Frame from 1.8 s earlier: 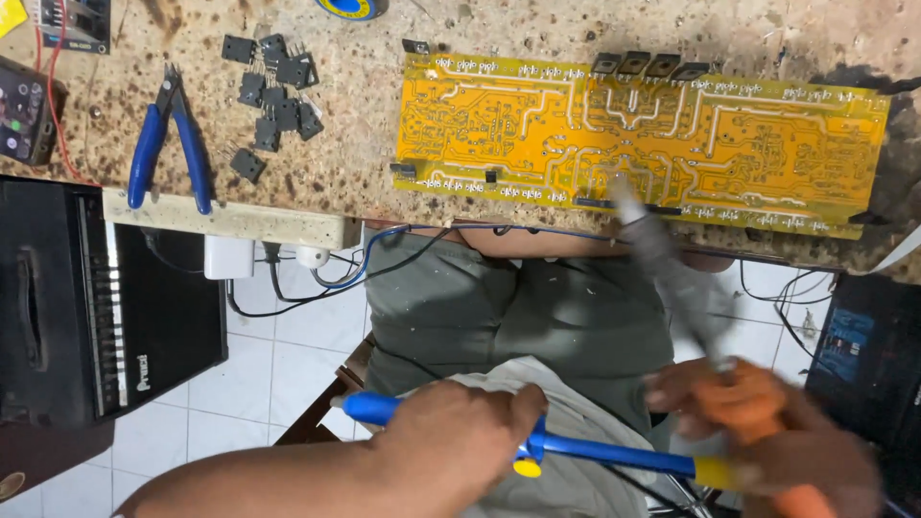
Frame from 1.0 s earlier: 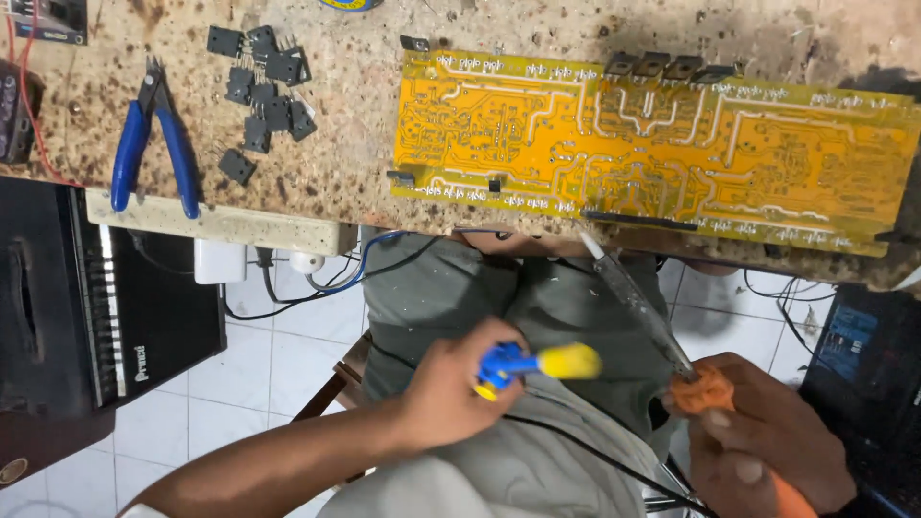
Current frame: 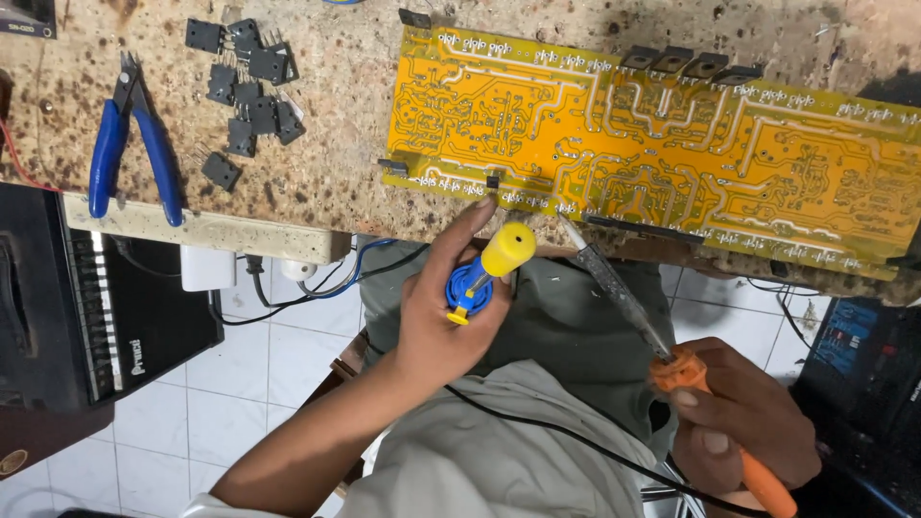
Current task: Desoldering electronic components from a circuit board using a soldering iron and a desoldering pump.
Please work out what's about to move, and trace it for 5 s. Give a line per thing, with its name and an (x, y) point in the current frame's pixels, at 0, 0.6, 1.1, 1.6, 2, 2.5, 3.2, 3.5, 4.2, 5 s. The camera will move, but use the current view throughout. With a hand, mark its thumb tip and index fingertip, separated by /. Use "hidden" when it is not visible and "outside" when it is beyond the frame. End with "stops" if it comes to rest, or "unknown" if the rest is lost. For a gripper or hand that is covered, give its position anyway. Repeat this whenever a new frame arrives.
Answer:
blue and yellow desoldering pump: (473, 283) (475, 279) (474, 276) (251, 331) (311, 218) (348, 211) (378, 382) (524, 449) (567, 507) (531, 367)
orange-handled soldering iron: (676, 368) (677, 365) (681, 365) (677, 367) (673, 369) (675, 370) (823, 425) (732, 416) outside (705, 424)
left hand: (502, 279)/(486, 212) (503, 273)/(489, 209) (501, 269)/(487, 206) (182, 512)/(242, 271) (203, 374)/(307, 145) (253, 386)/(358, 152) (424, 446)/(436, 368) (507, 483)/(512, 426) (526, 470)/(536, 450) (572, 365)/(564, 342)
right hand: (703, 421)/(676, 391) (680, 392)/(665, 372) (710, 404)/(680, 382) (706, 424)/(670, 389) (703, 424)/(670, 386) (707, 423)/(669, 391) (823, 452)/(747, 404) (743, 476)/(706, 445) outside (696, 457)/(698, 417)

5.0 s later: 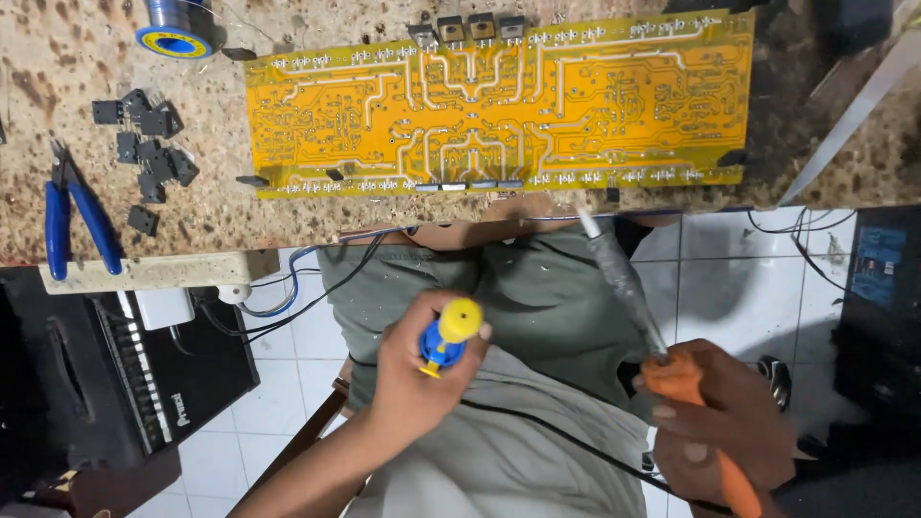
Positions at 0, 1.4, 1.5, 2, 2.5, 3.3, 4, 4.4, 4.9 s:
blue and yellow desoldering pump: (445, 341) (403, 309) (370, 330) (65, 426) (78, 318) (234, 32) outside outside (141, 250)
orange-handled soldering iron: (671, 374) (629, 350) (625, 349) (623, 352) (626, 359) (652, 345) (657, 341) (655, 340) (816, 376)
left hand: (485, 333)/(473, 312) (458, 286)/(431, 244) (429, 321)/(408, 258) (67, 398)/(146, 377) (133, 338)/(221, 262) (89, 119)/outside outside/(486, 32) (500, 40)/outside (319, 314)/(312, 212)
right hand: (665, 409)/(664, 369) (636, 408)/(616, 389) (627, 405)/(609, 386) (632, 410)/(607, 390) (638, 421)/(615, 399) (688, 398)/(655, 399) (698, 396)/(665, 395) (695, 398)/(659, 392) (799, 429)/(788, 410)

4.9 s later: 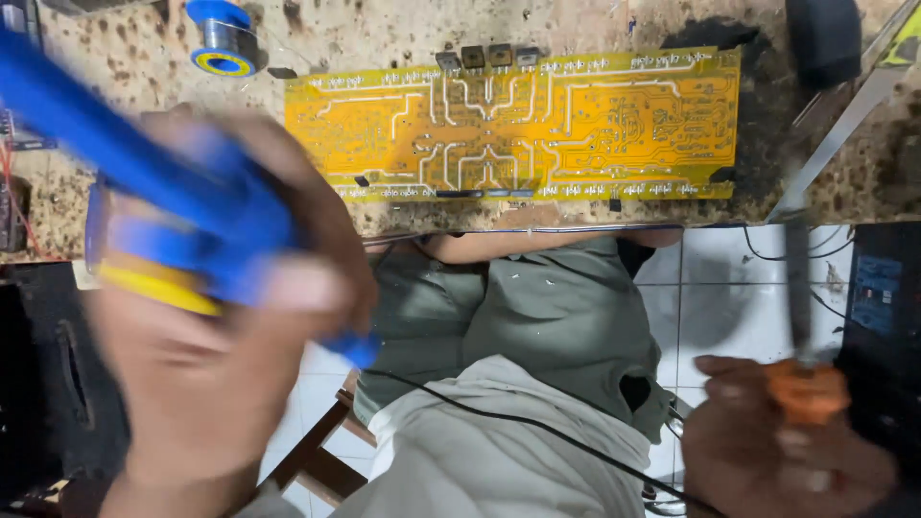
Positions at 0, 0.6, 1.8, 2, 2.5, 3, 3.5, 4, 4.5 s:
blue and yellow desoldering pump: (223, 223) (511, 442) (472, 331) (479, 317) (475, 296) (429, 306) (406, 317) (384, 340) (433, 384)
orange-handled soldering iron: (806, 388) (640, 416) (663, 354) (660, 348) (682, 330) (676, 329) (688, 331) (683, 323) (688, 317)
left hand: (359, 283)/(354, 202) (476, 440)/(490, 416) (507, 328)/(497, 298) (514, 305)/(501, 267) (512, 286)/(484, 230) (460, 328)/(449, 264) (402, 374)/(415, 302) (432, 392)/(375, 313) (413, 360)/(451, 390)
right hand: (792, 440)/(781, 422) (712, 517)/(653, 462) (689, 368)/(671, 375) (684, 366)/(661, 375) (710, 387)/(676, 374) (722, 371)/(681, 377) (733, 373)/(683, 373) (727, 365)/(686, 373) (739, 355)/(703, 358)

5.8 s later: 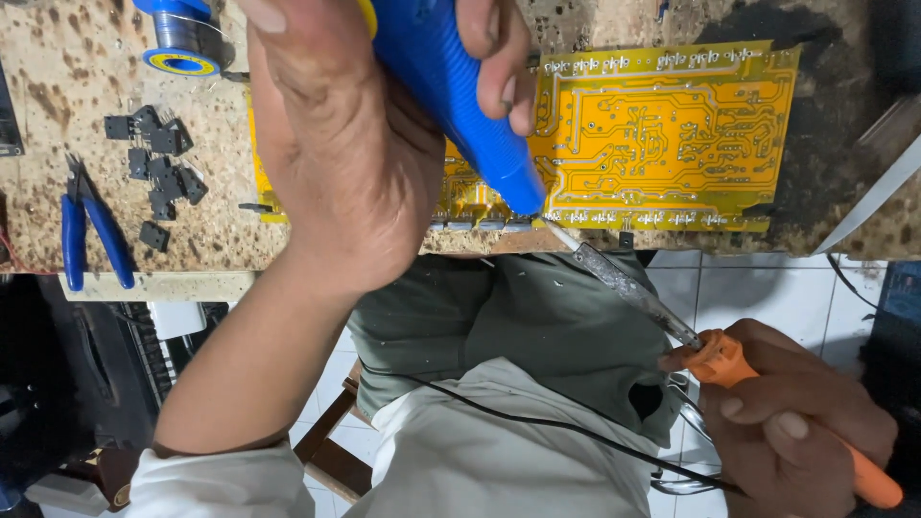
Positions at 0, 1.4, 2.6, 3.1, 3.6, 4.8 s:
blue and yellow desoldering pump: (432, 50) (480, 429) (482, 374) (434, 358) (184, 471) (396, 88)
orange-handled soldering iron: (712, 357) (920, 389) (701, 413) (691, 392) (692, 393) (695, 384)
left hand: outside/(473, 55) (498, 470)/(488, 418) (504, 394)/(495, 369) (478, 382)/(457, 331) (139, 462)/(259, 480) (261, 171)/outside
right hand: (765, 414)/(733, 416) (853, 460)/(848, 386) (720, 459)/(693, 423) (700, 423)/(672, 426) (731, 463)/(680, 434) (733, 465)/(693, 432)

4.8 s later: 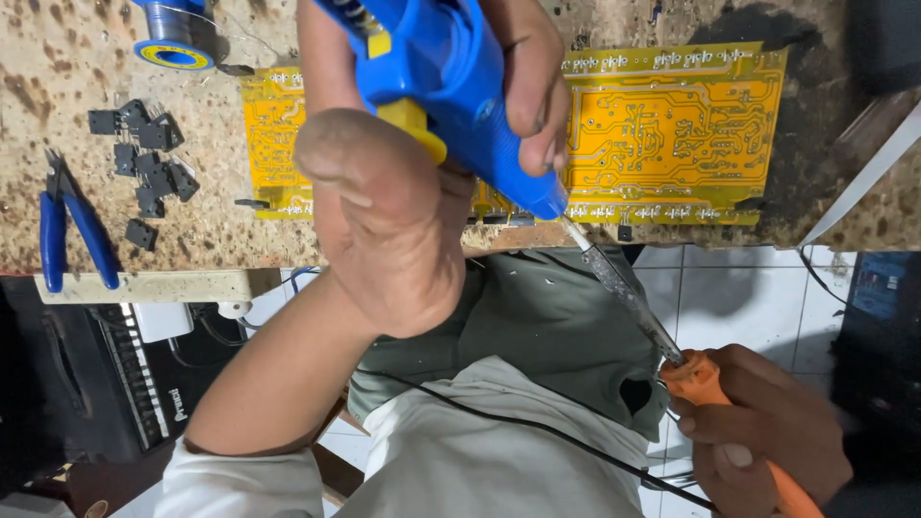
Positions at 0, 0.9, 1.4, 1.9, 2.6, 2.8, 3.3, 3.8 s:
blue and yellow desoldering pump: (439, 65) (512, 443) (502, 486) (492, 390) (196, 445) (106, 451) (168, 146) (281, 84)
orange-handled soldering iron: (691, 376) (878, 426) (569, 504) (699, 408) (758, 392) (776, 394) (768, 337) (760, 356)
left hand: (317, 138)/outside (502, 486)/(511, 426) (553, 468)/(547, 463) (508, 412)/(502, 383) outside/(121, 399) outside/(18, 173) (29, 276)/(279, 186) (147, 101)/(370, 94)
right hand: (730, 452)/(689, 423) outside/(817, 450) outside (739, 449)/(697, 434) (812, 469)/(755, 439) (815, 479)/(792, 446) (848, 399)/(775, 396) (814, 424)/(796, 460)

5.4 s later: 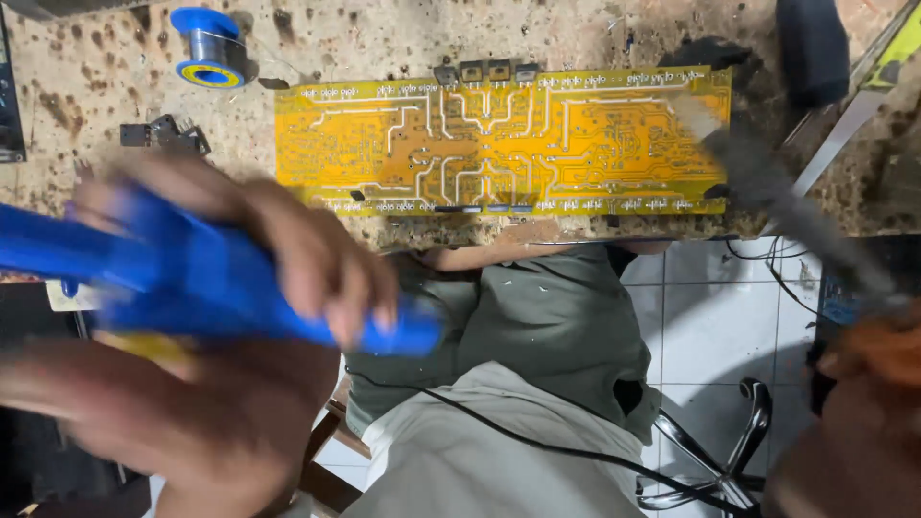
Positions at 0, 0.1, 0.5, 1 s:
blue and yellow desoldering pump: (187, 273) (345, 340) (534, 420) (546, 382)
orange-handled soldering iron: (889, 334) (889, 284) (861, 361) (856, 410)
left hand: (153, 309)/(259, 246) (382, 331)/(416, 347) (527, 453)/(525, 400) (527, 393)/(537, 360)
right hand: (847, 364)/(835, 371) (886, 369)/(839, 365) (814, 372)/(767, 350) (781, 476)/(756, 425)

